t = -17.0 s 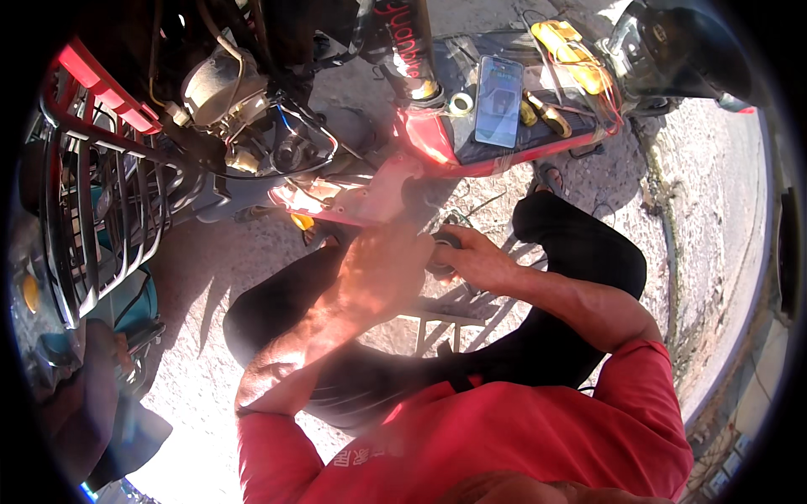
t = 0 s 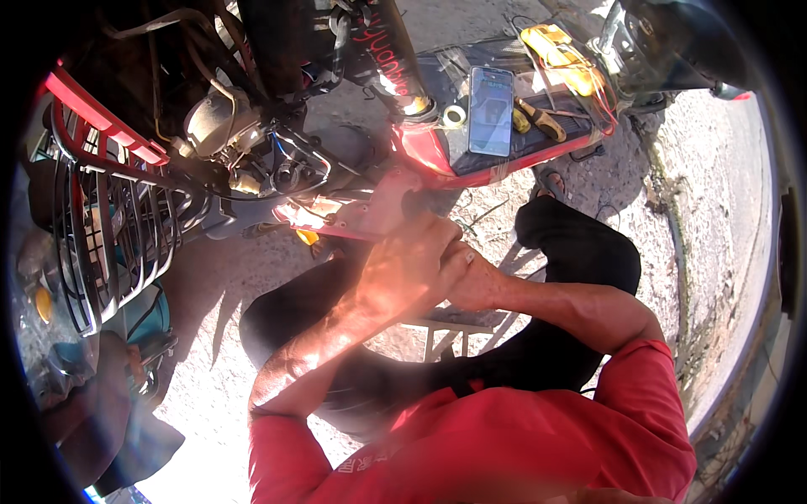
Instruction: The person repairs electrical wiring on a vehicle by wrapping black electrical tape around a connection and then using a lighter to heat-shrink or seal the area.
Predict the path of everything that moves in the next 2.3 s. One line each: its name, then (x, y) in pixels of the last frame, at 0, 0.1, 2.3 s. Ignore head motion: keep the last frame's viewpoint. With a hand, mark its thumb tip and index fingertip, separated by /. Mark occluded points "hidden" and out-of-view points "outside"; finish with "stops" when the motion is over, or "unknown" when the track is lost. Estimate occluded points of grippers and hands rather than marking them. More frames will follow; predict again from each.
left hand: (460, 257)/(450, 237) (460, 257)/(450, 236) (478, 267)/(464, 247)

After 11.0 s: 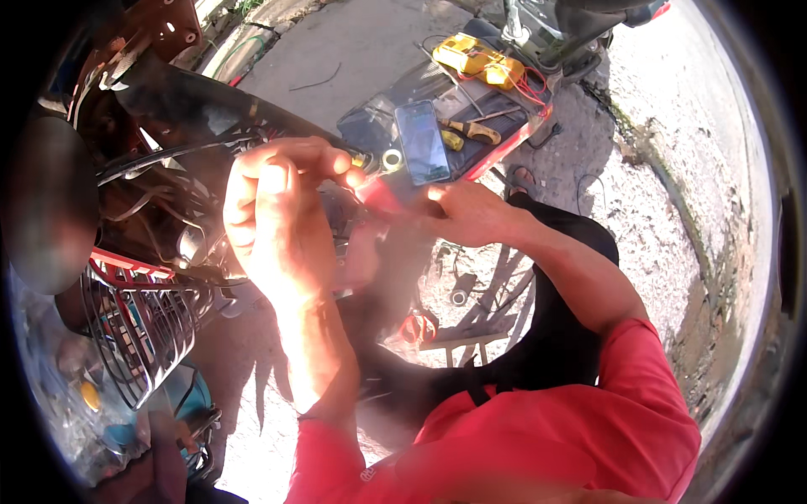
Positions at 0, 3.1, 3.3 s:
short thin electrical wire: (393, 184) (412, 210) (413, 213)
left hand: (264, 175)/(308, 147) (373, 232)/(364, 219) (375, 236)/(369, 225)
right hand: (419, 227)/(428, 214) (452, 197)/(461, 185) (452, 197)/(461, 186)

